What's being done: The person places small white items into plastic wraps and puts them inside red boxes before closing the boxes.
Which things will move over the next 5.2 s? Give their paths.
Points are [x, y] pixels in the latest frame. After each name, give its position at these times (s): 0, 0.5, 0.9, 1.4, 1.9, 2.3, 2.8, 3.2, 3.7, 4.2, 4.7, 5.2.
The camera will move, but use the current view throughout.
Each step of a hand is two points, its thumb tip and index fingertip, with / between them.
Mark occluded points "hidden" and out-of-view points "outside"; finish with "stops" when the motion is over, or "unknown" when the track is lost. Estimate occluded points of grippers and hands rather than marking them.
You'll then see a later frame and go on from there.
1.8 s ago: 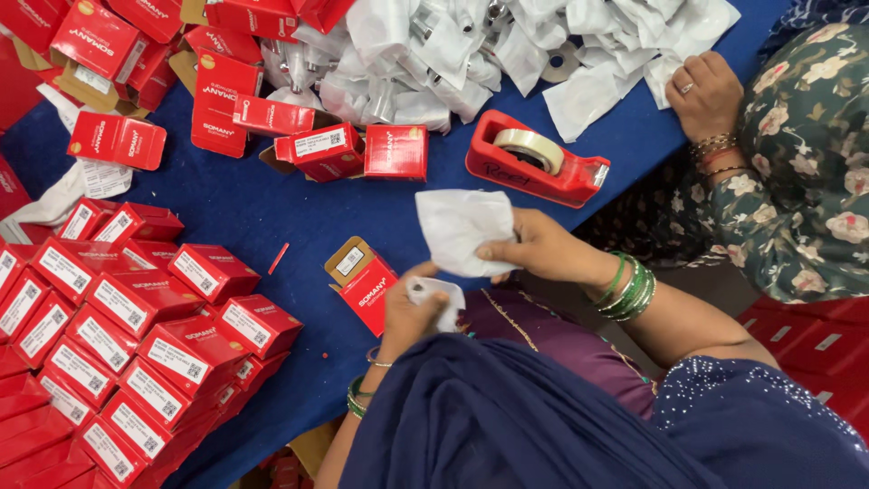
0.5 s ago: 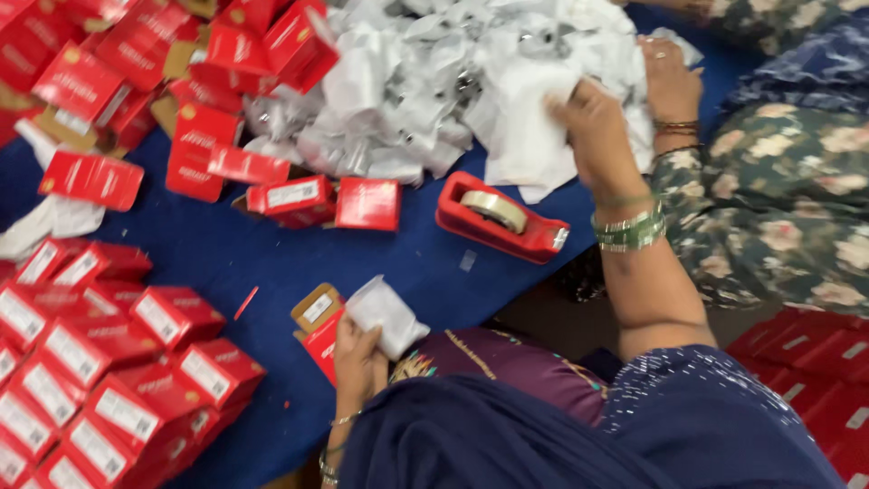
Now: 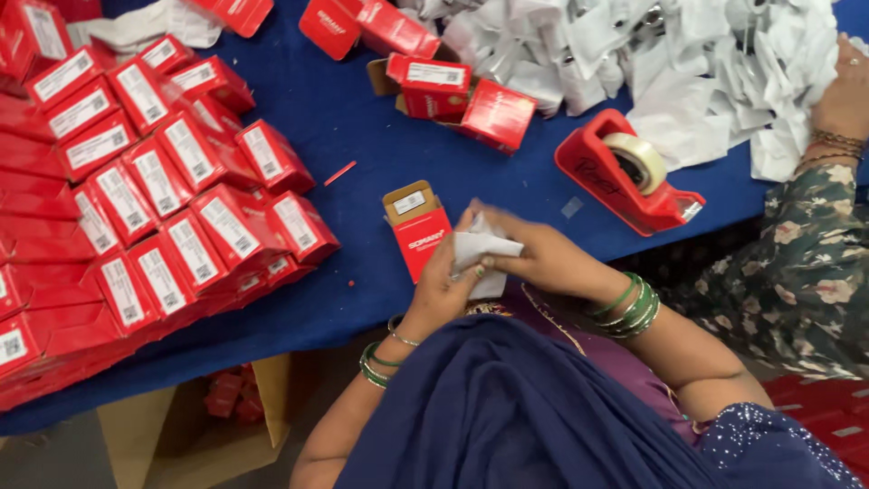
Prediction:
white wrapped item: [482, 254] [453, 271] [407, 189] [462, 205] [453, 241] [446, 241] [441, 243] hidden hidden hidden hidden hidden
small red box: [422, 234] [422, 234] [424, 247] [447, 225] [451, 229] [445, 234] [450, 234] [464, 214] [453, 223] [450, 213] [450, 239] [456, 222]
left hand: [481, 267]/[465, 215] [449, 283]/[393, 223] [422, 262]/[375, 226] [457, 256]/[444, 219] [458, 255]/[444, 224] [455, 256]/[437, 218] [458, 257]/[432, 218] [450, 219]/[452, 191] [479, 203]/[469, 178] [483, 192]/[477, 162] [462, 216]/[466, 213] [449, 235]/[456, 215]
right hand: [485, 259]/[482, 199] [452, 273]/[438, 248] [416, 199]/[404, 155] [493, 212]/[471, 180] [485, 242]/[448, 224] [463, 262]/[445, 256] [448, 291]/[439, 243] [447, 246]/[449, 228] [373, 257]/[366, 240] [373, 258]/[360, 240] [388, 242]/[372, 222] [488, 227]/[480, 212]

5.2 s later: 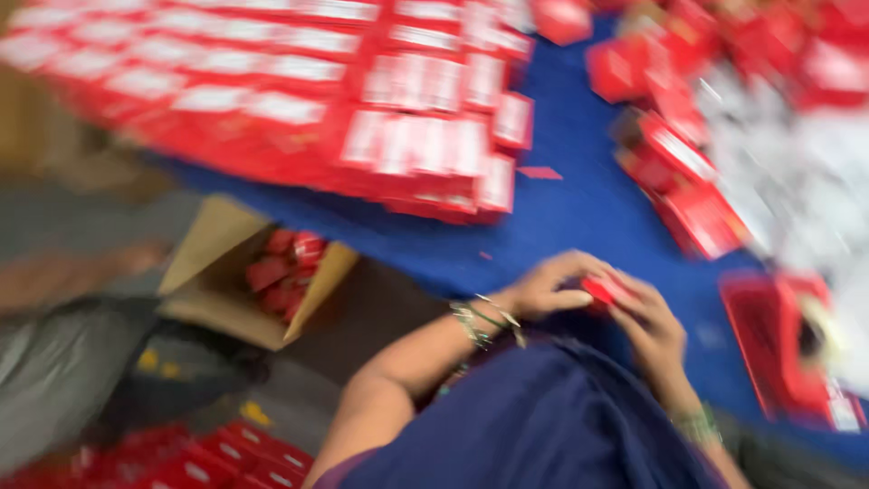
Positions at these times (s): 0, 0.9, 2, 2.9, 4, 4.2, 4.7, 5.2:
small red box: [606, 291] [610, 276] [589, 274] [611, 273] [625, 271] [629, 270] [617, 273] [609, 255]
left hand: [583, 296]/[602, 284] [590, 291]/[600, 283] [576, 285]/[579, 274] [592, 284]/[601, 274] [605, 289]/[618, 274] [607, 292]/[630, 271] [601, 293]/[632, 268] [580, 258]/[583, 221]
right hand: [614, 312]/[617, 294] [625, 300]/[631, 288] [823, 392]/[817, 394] [806, 352]/[801, 342] [627, 285]/[653, 251] [633, 284]/[657, 245] [603, 293]/[638, 253] [609, 288]/[637, 267]

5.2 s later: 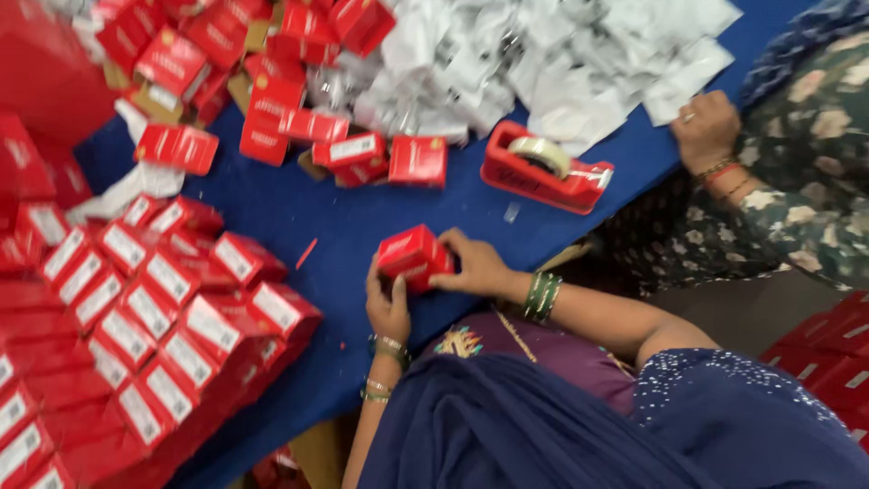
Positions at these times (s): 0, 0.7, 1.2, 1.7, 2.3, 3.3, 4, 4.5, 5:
small red box: [413, 258] [401, 243] [399, 268] [296, 277] stops
small red box: [354, 158] [354, 158] [354, 158] [354, 158] [375, 255] [379, 245] stops
small red box: [417, 160] [417, 160] [417, 160] [417, 160] [441, 219] [477, 210] stops
white wrapped item: hidden hidden hidden hidden hidden [428, 123] [416, 295] [384, 282] [404, 292]
small flat white packet: hidden hidden hidden hidden [332, 123] [332, 123] [327, 117] [333, 102] [407, 272]
left hand: [402, 278]/[376, 254] [369, 326]/[362, 312] [368, 348]/[369, 341] [371, 362]/[367, 347] [365, 347]/[362, 338] [510, 434]/[555, 422] [421, 309]/[425, 285] [382, 282]/[382, 261] [417, 290]/[397, 257]
right hand: [433, 281]/[437, 245] [437, 222]/[442, 221] [388, 282]/[373, 229] [331, 259]/[322, 235] [374, 259]/[376, 213] [442, 149]/[438, 141] [325, 106]/[309, 103] [335, 106]/[334, 95] [399, 286]/[372, 243]

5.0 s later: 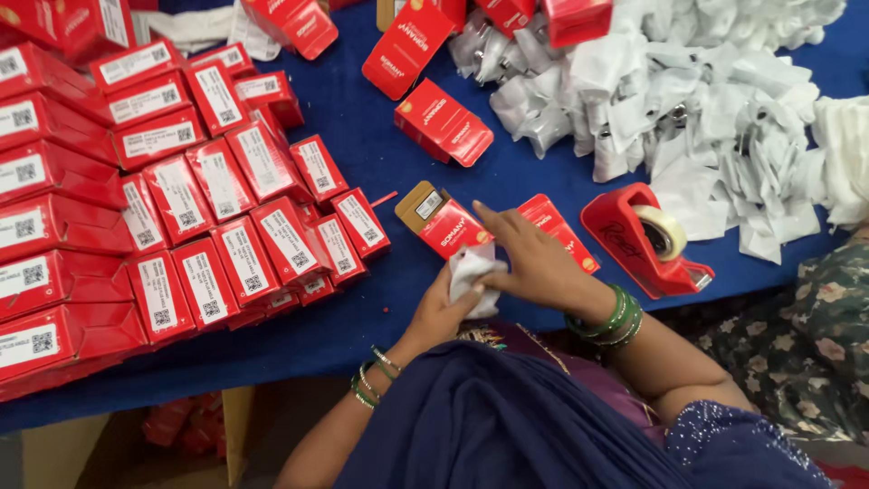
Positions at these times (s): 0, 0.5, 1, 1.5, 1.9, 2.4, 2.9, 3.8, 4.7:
small red box: [445, 225] [445, 225] [448, 258] [457, 247] [459, 260] [461, 259] [462, 257] [456, 260] [465, 263]
white wrapped item: [471, 288] [508, 225] [503, 247] [473, 265] [465, 271] [459, 264] [460, 272] hidden hidden
small flat white packet: [477, 269] [511, 214] [505, 232] [471, 249] hidden hidden hidden hidden hidden
left hand: [481, 291]/[465, 248] [450, 276]/[417, 252] [449, 260]/[438, 244] [467, 279]/[450, 245] [469, 278]/[447, 247] [467, 278]/[445, 244] [464, 281]/[444, 246] [441, 258]/[443, 235] [456, 281]/[458, 268]
right hand: [481, 283]/[473, 228] [508, 240]/[517, 207] [504, 245]/[510, 212] [484, 277]/[477, 258] [480, 279]/[469, 259] [471, 282]/[472, 266] [455, 305]/[463, 267] [473, 253]/[459, 238] [483, 281]/[474, 265]

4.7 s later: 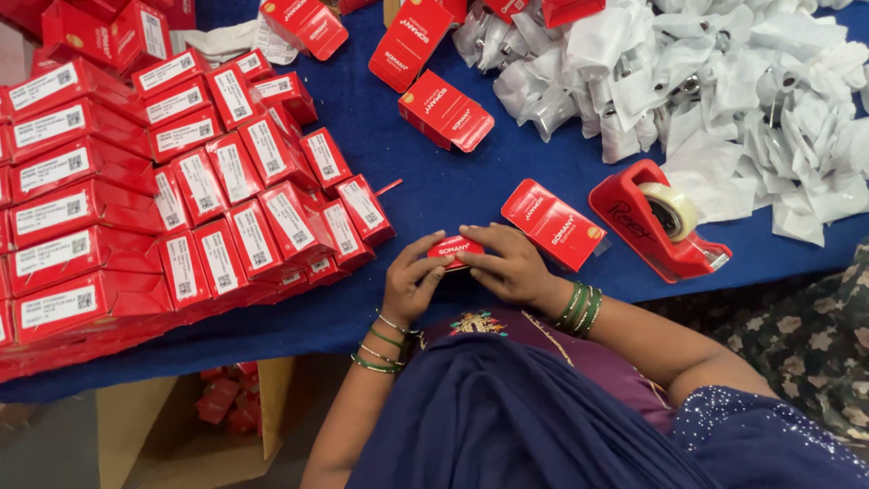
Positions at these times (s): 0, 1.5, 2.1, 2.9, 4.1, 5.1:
left hand: [447, 270]/[448, 257] [452, 265]/[451, 253] [453, 264]/[450, 253] [455, 262]/[452, 249] [480, 283]/[473, 278] [454, 254]/[445, 245]
right hand: [473, 270]/[461, 253] [674, 252]/[669, 259] [697, 281]/[686, 274] [715, 269]/[721, 272] [480, 290]/[474, 277] [463, 269]/[470, 222]

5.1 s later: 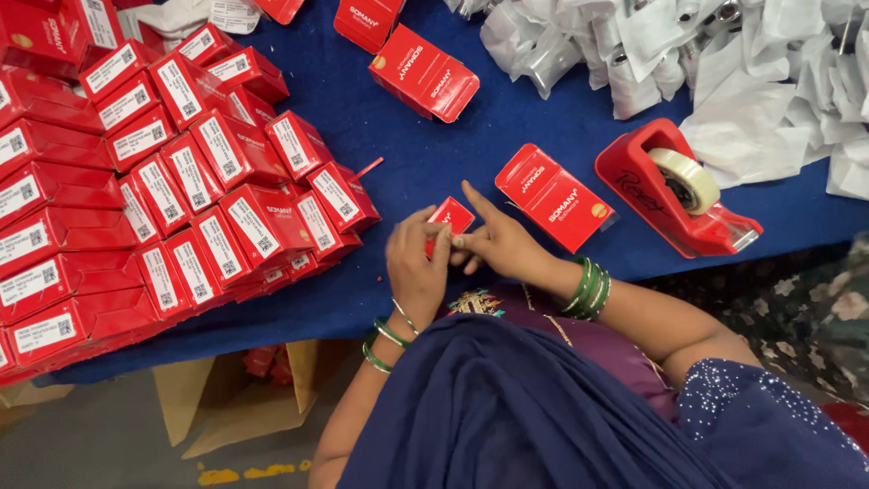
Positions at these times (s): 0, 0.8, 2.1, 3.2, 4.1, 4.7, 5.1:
small red box: [447, 224] [415, 246] [458, 203] [293, 214] stops
small red box: [553, 198] [553, 198] [553, 198] hidden [549, 212] [546, 244] [526, 206]
small red box: [424, 73] [424, 73] [424, 73] [394, 87] [443, 242] [448, 250] [447, 248]
left hand: [446, 231]/[436, 221] [417, 250]/[411, 226] [402, 285]/[401, 275] [406, 286]/[405, 280] [434, 263]/[401, 225] [427, 264]/[401, 222] [421, 259]/[396, 221]
right hand: [460, 241]/[467, 186] [456, 276]/[450, 234] [462, 228]/[471, 164] [429, 130]/[407, 72] [500, 204]/[514, 144] [543, 202]/[546, 174] [511, 244]/[508, 219]

